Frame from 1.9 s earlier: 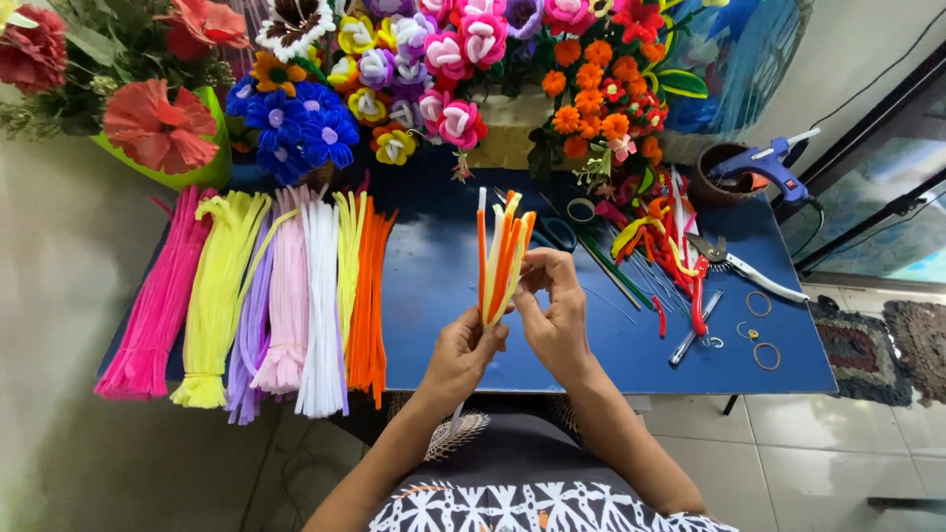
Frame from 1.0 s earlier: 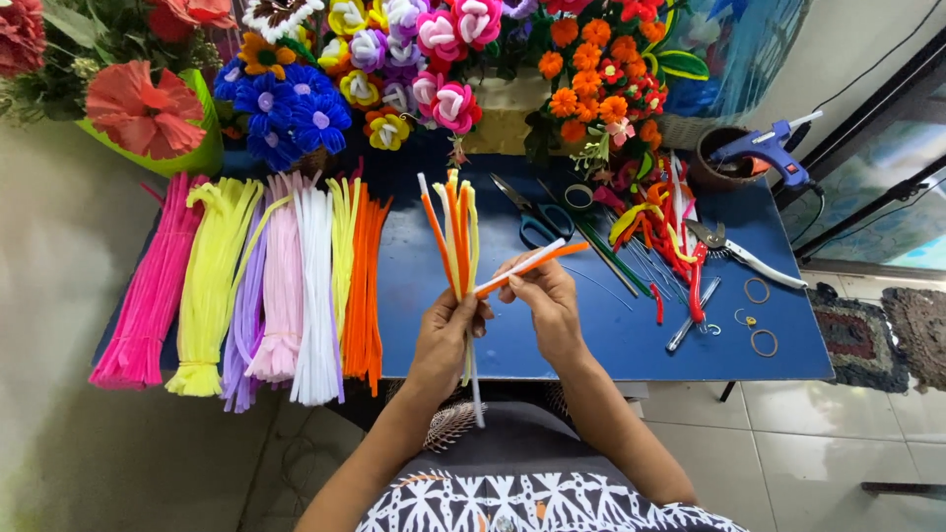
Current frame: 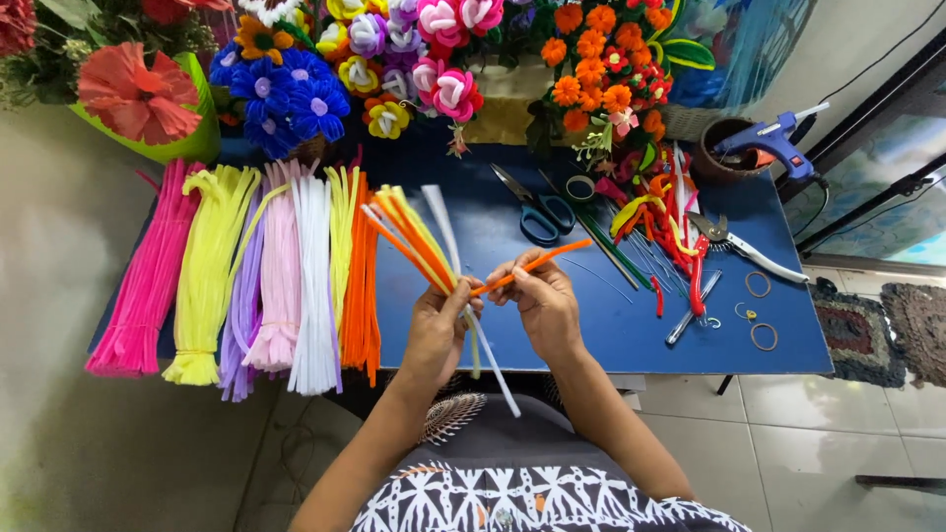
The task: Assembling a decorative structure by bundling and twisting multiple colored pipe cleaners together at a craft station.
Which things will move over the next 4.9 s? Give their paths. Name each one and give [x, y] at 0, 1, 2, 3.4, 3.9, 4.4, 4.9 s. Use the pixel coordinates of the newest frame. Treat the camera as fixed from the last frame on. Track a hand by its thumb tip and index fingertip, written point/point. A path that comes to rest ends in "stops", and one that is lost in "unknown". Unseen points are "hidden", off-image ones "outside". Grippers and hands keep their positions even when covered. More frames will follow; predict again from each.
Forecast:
left hand: [468, 282]/[472, 282] [480, 290]/[482, 283] [433, 277]/[446, 274] [471, 292]/[485, 282] [463, 282]/[456, 275] [474, 285]/[453, 284] [469, 285]/[455, 295]
right hand: [517, 270]/[517, 272] [477, 265]/[475, 265] [492, 273]/[489, 278] [474, 274]/[473, 276] [517, 259]/[514, 259] [482, 283]/[478, 264] [465, 265]/[469, 257]

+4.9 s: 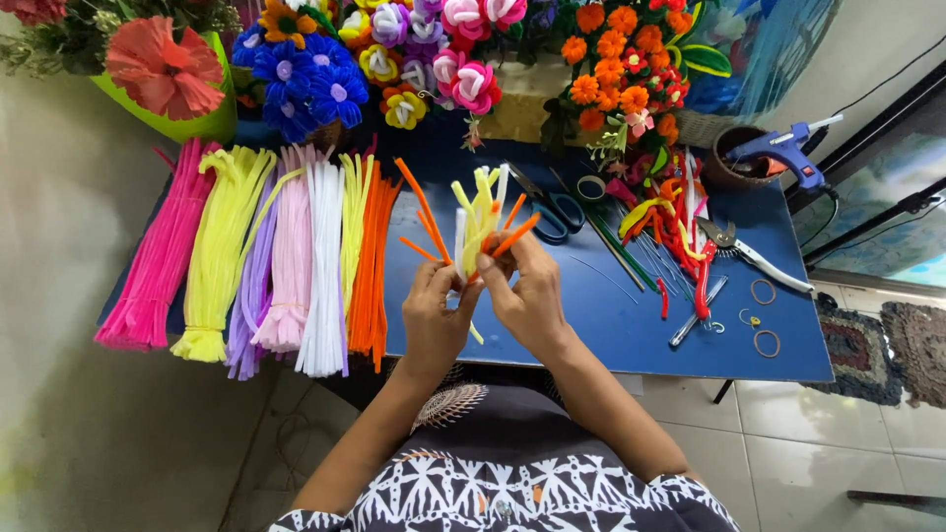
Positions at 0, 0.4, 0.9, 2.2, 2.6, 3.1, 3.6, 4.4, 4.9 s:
bunch of orange, yellow and white pipe cleaners: [469, 259] [467, 258] [458, 248] [477, 252] [493, 252] [509, 254] [514, 263] [487, 280] [488, 259]
left hand: [481, 277]/[467, 286] [465, 274]/[477, 283] [463, 246]/[469, 250] [496, 251]/[492, 255] [512, 258]/[506, 239] [523, 270]/[522, 248] [508, 288]/[530, 266] [504, 298]/[504, 285] [499, 269]/[495, 260]
right hand: [480, 256]/[484, 248] [490, 261]/[487, 258] [488, 322]/[471, 308] [482, 354]/[461, 337] [543, 299]/[526, 291] [517, 296]/[516, 301] [538, 292]/[528, 301] [539, 238]/[533, 238] [507, 277]/[502, 258]

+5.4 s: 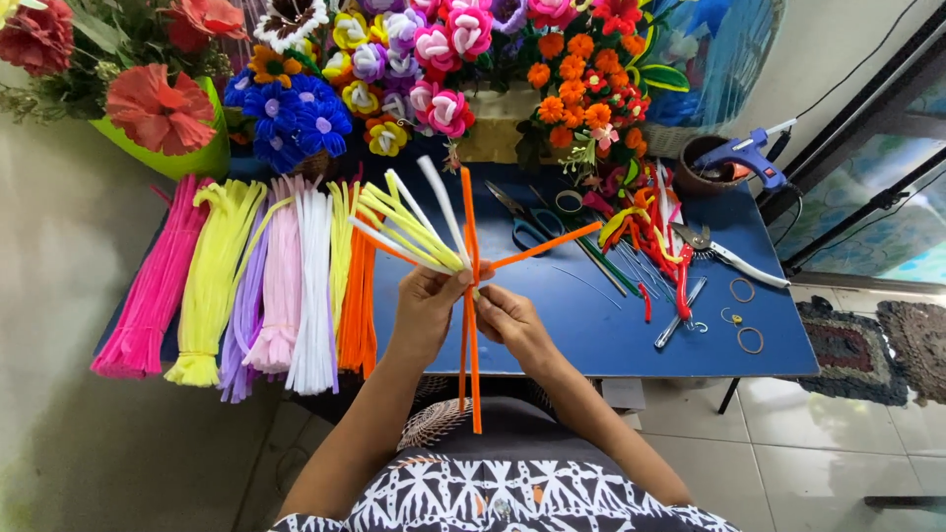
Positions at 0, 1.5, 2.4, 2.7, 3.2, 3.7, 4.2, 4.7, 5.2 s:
bunch of orange, yellow and white pipe cleaners: [461, 266] [486, 281] [483, 269] [469, 264] [447, 240] [449, 267] [456, 271] stops
left hand: [478, 269]/[478, 264] [485, 306]/[488, 297] [477, 288]/[476, 258] [476, 254]/[454, 207] [483, 259]/[487, 242] [480, 272]/[476, 267] [476, 273]/[473, 273] [499, 267]/[493, 261] [508, 260]/[510, 256]
right hand: [480, 300]/[474, 316] [499, 295]/[493, 314] [504, 276]/[497, 279] [485, 276]/[480, 286] [448, 266]/[449, 256] [472, 283]/[475, 286] [510, 254]/[503, 248] [507, 246]/[504, 251] [527, 252]/[532, 254]

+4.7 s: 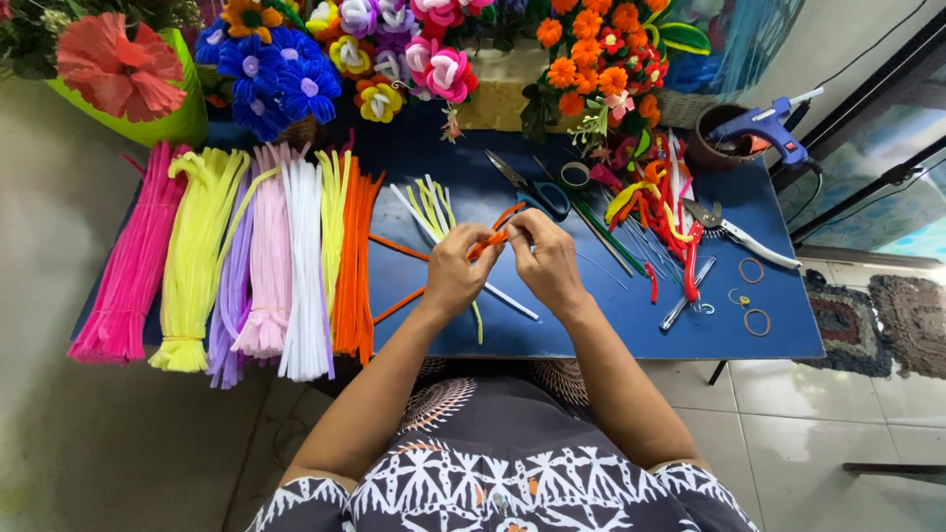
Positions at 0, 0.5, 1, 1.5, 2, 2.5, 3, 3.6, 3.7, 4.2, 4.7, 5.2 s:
left hand: [503, 246]/[497, 239] [512, 238]/[515, 234] [513, 239]/[519, 233] [511, 239]/[516, 232] [513, 243]/[517, 237] [508, 237]/[514, 236] [509, 239]/[511, 245] stops
right hand: [513, 224]/[509, 229] [533, 230]/[538, 232] [536, 234]/[537, 234] [529, 224]/[524, 238] [524, 228]/[529, 244] [523, 226]/[518, 232] [518, 230]/[521, 233] [513, 232]/[514, 236] [512, 230]/[512, 234] [522, 234]/[520, 241] [507, 227]/[506, 233] [505, 224]/[510, 228]

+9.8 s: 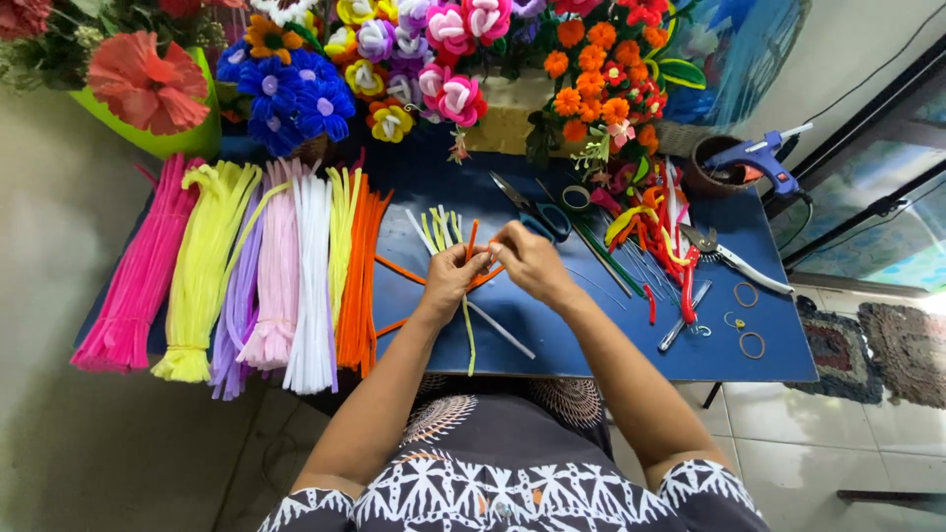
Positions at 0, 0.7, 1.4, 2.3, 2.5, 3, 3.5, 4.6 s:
bunch of orange, yellow and white pipe cleaners: [458, 269] [456, 270] [461, 274] [465, 285] [467, 289] stops
left hand: [491, 252]/[491, 251] [479, 246]/[480, 242] [425, 220]/[469, 222] [467, 234]/[467, 240] [465, 241]/[466, 240] [469, 239]/[471, 240] [470, 251]/[466, 249] [475, 261]/[474, 253]
right hand: [492, 243]/[498, 240] [479, 263]/[478, 258] [475, 264]/[473, 272] [475, 264]/[473, 271] [478, 269]/[478, 273] [479, 271]/[472, 274] [483, 272]/[475, 273] [481, 268]/[481, 272]

